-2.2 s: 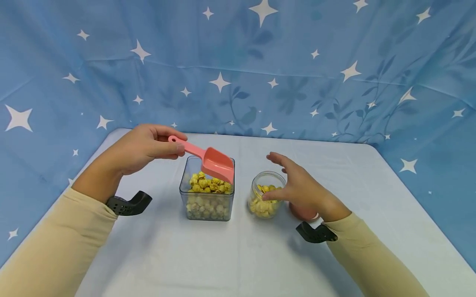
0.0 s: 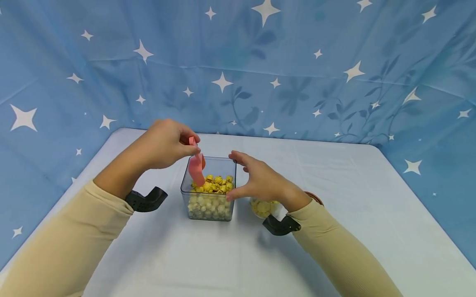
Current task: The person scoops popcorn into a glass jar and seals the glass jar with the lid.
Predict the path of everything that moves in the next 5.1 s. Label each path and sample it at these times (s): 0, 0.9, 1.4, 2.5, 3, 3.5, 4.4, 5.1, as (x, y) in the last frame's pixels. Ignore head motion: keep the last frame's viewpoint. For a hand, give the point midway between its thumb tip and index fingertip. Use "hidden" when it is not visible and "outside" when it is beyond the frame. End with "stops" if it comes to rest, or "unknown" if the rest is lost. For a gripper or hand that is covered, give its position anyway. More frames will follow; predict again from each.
pink plastic scoop: (196, 164) (196, 163) (200, 168) (203, 175) (206, 174) (207, 174) (205, 174) (201, 173)
left hand: (201, 149) (199, 144) (200, 150) (201, 166) (205, 165) (203, 162) (192, 161) (184, 161)

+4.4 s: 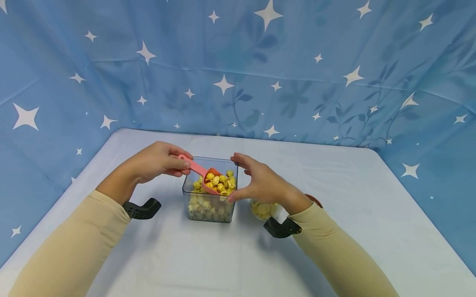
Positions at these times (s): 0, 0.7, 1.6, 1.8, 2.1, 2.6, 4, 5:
pink plastic scoop: (206, 175) (202, 174) (197, 166) (196, 164) (200, 161) (225, 159) (250, 169) (224, 162)
scoopful of yellow popcorn: (216, 181) (214, 180) (211, 172) (211, 169) (216, 167) (240, 166) (273, 189) (273, 189)
left hand: (194, 162) (185, 162) (177, 156) (176, 154) (179, 151) (202, 147) (235, 153) (203, 149)

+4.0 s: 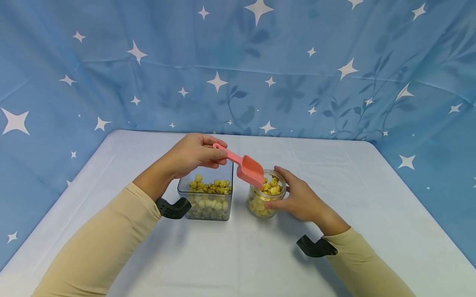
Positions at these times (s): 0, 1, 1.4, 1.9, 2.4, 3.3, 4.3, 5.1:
pink plastic scoop: (245, 167) (219, 161) (198, 159) (190, 165) (189, 166) (200, 179) stops
left hand: (229, 151) (196, 148) (174, 146) (167, 152) (170, 154) (172, 147) (271, 180) (271, 184)

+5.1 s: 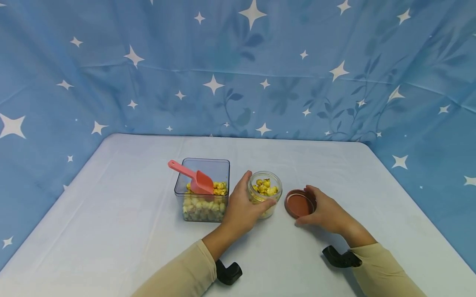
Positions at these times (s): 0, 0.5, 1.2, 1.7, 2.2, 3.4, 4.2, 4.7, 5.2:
brown round jar lid: (300, 204) (297, 193) (276, 177) (263, 181) stops
right hand: (303, 204) (300, 191) (276, 173) (262, 176) (261, 178) (269, 190) stops

